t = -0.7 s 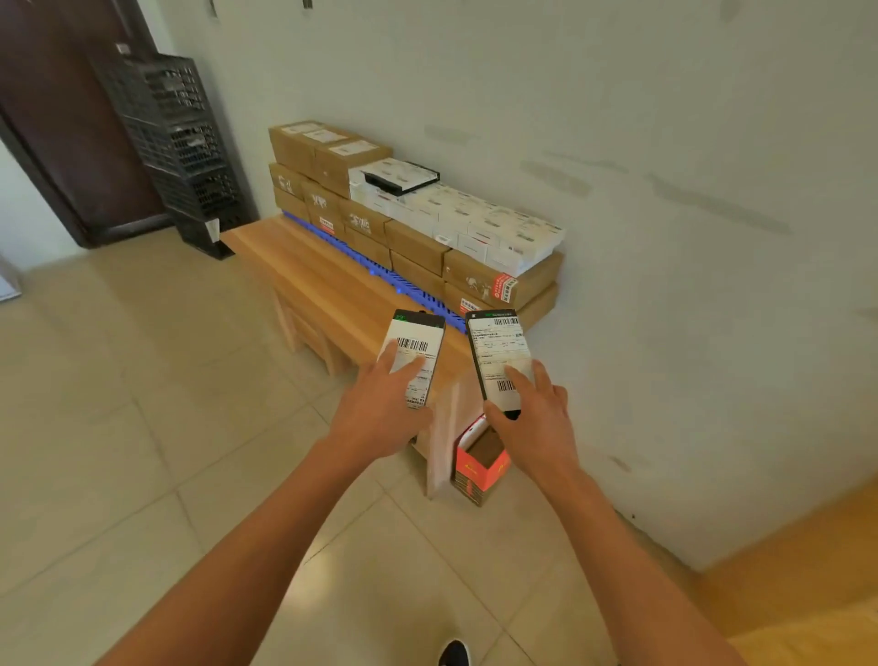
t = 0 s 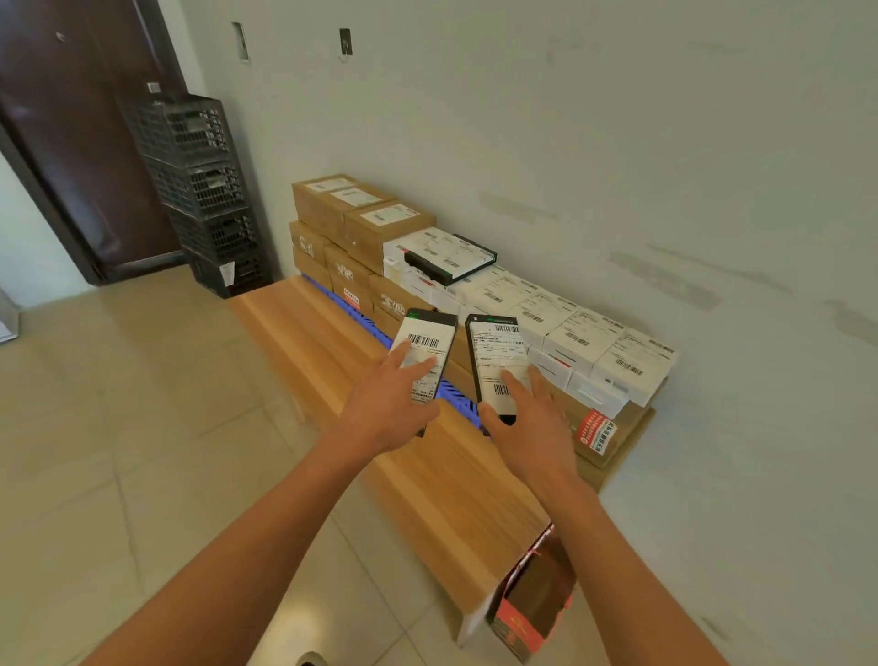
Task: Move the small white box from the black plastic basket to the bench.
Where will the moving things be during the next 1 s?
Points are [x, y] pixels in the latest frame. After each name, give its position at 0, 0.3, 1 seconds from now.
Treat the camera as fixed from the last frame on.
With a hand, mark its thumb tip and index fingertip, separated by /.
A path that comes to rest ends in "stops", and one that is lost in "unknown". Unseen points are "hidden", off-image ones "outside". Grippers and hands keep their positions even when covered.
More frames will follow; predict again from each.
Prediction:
small black box with white label: [421, 364] [423, 294] [483, 252]
small black box with white label: [498, 368] [478, 314] [520, 275]
left hand: [435, 400]/[432, 353] [426, 323]/[435, 292] [492, 270]/[499, 256]
right hand: [482, 403]/[505, 367] [458, 337]/[485, 316] [502, 288]/[527, 283]

